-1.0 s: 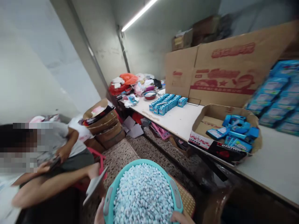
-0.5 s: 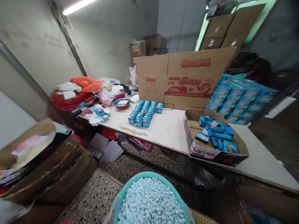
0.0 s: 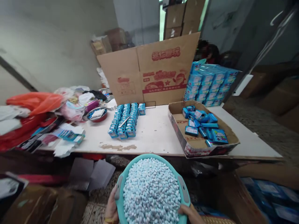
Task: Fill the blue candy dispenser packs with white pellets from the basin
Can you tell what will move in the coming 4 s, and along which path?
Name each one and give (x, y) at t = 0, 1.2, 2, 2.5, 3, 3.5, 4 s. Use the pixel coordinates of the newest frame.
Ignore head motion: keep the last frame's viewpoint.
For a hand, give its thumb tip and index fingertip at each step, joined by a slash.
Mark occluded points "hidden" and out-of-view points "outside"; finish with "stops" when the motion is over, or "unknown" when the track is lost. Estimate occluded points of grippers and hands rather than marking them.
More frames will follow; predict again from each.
teal basin of white pellets: (151, 193) (157, 125) (157, 129) (157, 129) (157, 129) (157, 129) hidden
blue candy dispenser pack: hidden hidden (203, 109) (171, 114) (167, 113) (166, 123) (174, 124)
left hand: (121, 185)/(124, 178) (163, 118)/(165, 117) (148, 104)/(145, 107) (165, 108)/(166, 108) (165, 112)/(160, 111) (156, 116)/(155, 116) unknown
right hand: (177, 199)/(173, 192) (168, 131)/(167, 132) (202, 112)/(202, 111) (174, 112)/(172, 113) (169, 113)/(170, 115) (165, 121)/(165, 121) (176, 120)/(176, 122)

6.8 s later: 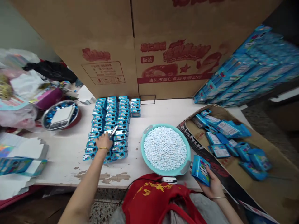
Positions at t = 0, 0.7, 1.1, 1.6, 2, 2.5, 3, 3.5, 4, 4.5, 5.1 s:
narrow metal scoop: (113, 133) (163, 166) (163, 157) (164, 153) (167, 153) (192, 155) (209, 148) (195, 146) (173, 146) (196, 147) (207, 140)
blue candy dispenser pack: (201, 170) (199, 154) (195, 154) (196, 154) (197, 151) (198, 149) (193, 150) (193, 149) (197, 146) (196, 147) (192, 147)
left hand: (110, 140)/(109, 134) (149, 171)/(150, 165) (155, 161)/(156, 156) (158, 156)/(160, 152) (162, 156)/(163, 150) (174, 155)/(174, 150) (183, 150)/(185, 147) (170, 148)/(170, 146) (166, 151)/(169, 148) (177, 150)/(178, 147) (177, 144)/(175, 145)
right hand: (205, 166)/(199, 163) (201, 148)/(194, 147) (199, 150)/(194, 147) (199, 150)/(194, 146) (200, 157)/(200, 149) (201, 154)/(200, 147) (196, 155)/(195, 148) (198, 154)/(196, 146) (199, 151)/(201, 145) (200, 152)/(198, 144) (197, 153)/(195, 145)

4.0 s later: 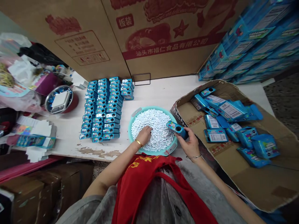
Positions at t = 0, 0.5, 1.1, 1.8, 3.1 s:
narrow metal scoop: (151, 129) (155, 132) (157, 125) (146, 132) (146, 129)
blue candy dispenser pack: (177, 129) (172, 130) (166, 131) (178, 130) (179, 128)
left hand: (149, 134)/(153, 132) (149, 134)/(152, 131) (147, 128)/(147, 129) (147, 135)/(148, 132) (144, 134)/(147, 133)
right hand: (177, 135)/(181, 129) (178, 136)/(177, 128) (174, 137)/(173, 129) (179, 135)/(183, 129) (181, 134)/(185, 128)

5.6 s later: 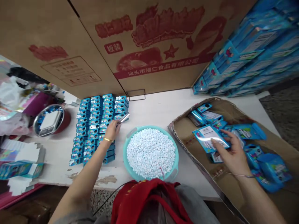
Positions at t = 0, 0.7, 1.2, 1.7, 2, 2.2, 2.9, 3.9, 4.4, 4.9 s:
narrow metal scoop: (123, 119) (149, 159) (149, 160) (158, 167) (163, 169) (161, 167) (145, 156) (159, 163) (149, 152) (157, 164)
blue candy dispenser pack: hidden (169, 211) (188, 174) (173, 174) (172, 173) (173, 172) (182, 166) (172, 169) (180, 163) (175, 166)
left hand: (121, 125)/(121, 121) (148, 163)/(150, 157) (147, 165)/(148, 159) (150, 174)/(153, 167) (152, 174)/(155, 171) (147, 169)/(150, 168) (145, 161)/(148, 156) (145, 168)/(147, 166) (147, 158)/(151, 153) (148, 171)/(151, 165)

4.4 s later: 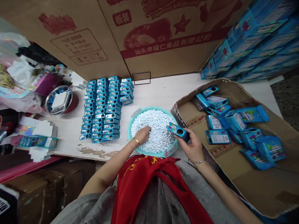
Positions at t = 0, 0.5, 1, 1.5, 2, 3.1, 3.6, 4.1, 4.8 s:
narrow metal scoop: (150, 130) (157, 133) (162, 132) (154, 130) (153, 135) (156, 112) (124, 101) (126, 102) (138, 141)
blue candy dispenser pack: (178, 131) (172, 133) (169, 135) (179, 133) (171, 134) (159, 117) (124, 105) (126, 102) (126, 102)
blue candy dispenser pack: (218, 137) (218, 137) (218, 137) (218, 137) (218, 137) (218, 137) (206, 134) (220, 121) (165, 131)
left hand: (147, 135)/(152, 131) (149, 137)/(152, 134) (150, 134)/(151, 134) (150, 134)/(154, 131) (147, 139)/(150, 135) (151, 119)/(153, 114) (121, 107)/(122, 103) (124, 109)/(124, 106) (133, 148)/(135, 144)
right hand: (177, 137)/(181, 130) (175, 139)/(174, 131) (172, 140)/(171, 132) (179, 139)/(183, 131) (174, 140)/(173, 132) (194, 119)/(200, 111) (200, 135)/(210, 132) (251, 126)/(214, 111) (164, 135)/(167, 131)

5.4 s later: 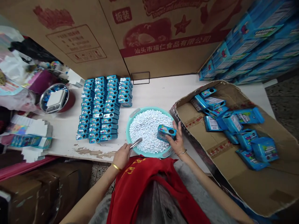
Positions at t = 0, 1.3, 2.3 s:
narrow metal scoop: (135, 143) (152, 135) (146, 131)
blue candy dispenser pack: (167, 133) (163, 133) (174, 130)
left hand: (131, 150)/(133, 146) (145, 138)/(148, 135) (146, 134)/(149, 130)
right hand: (167, 135)/(170, 124) (166, 138)/(162, 129) (173, 135)/(176, 128)

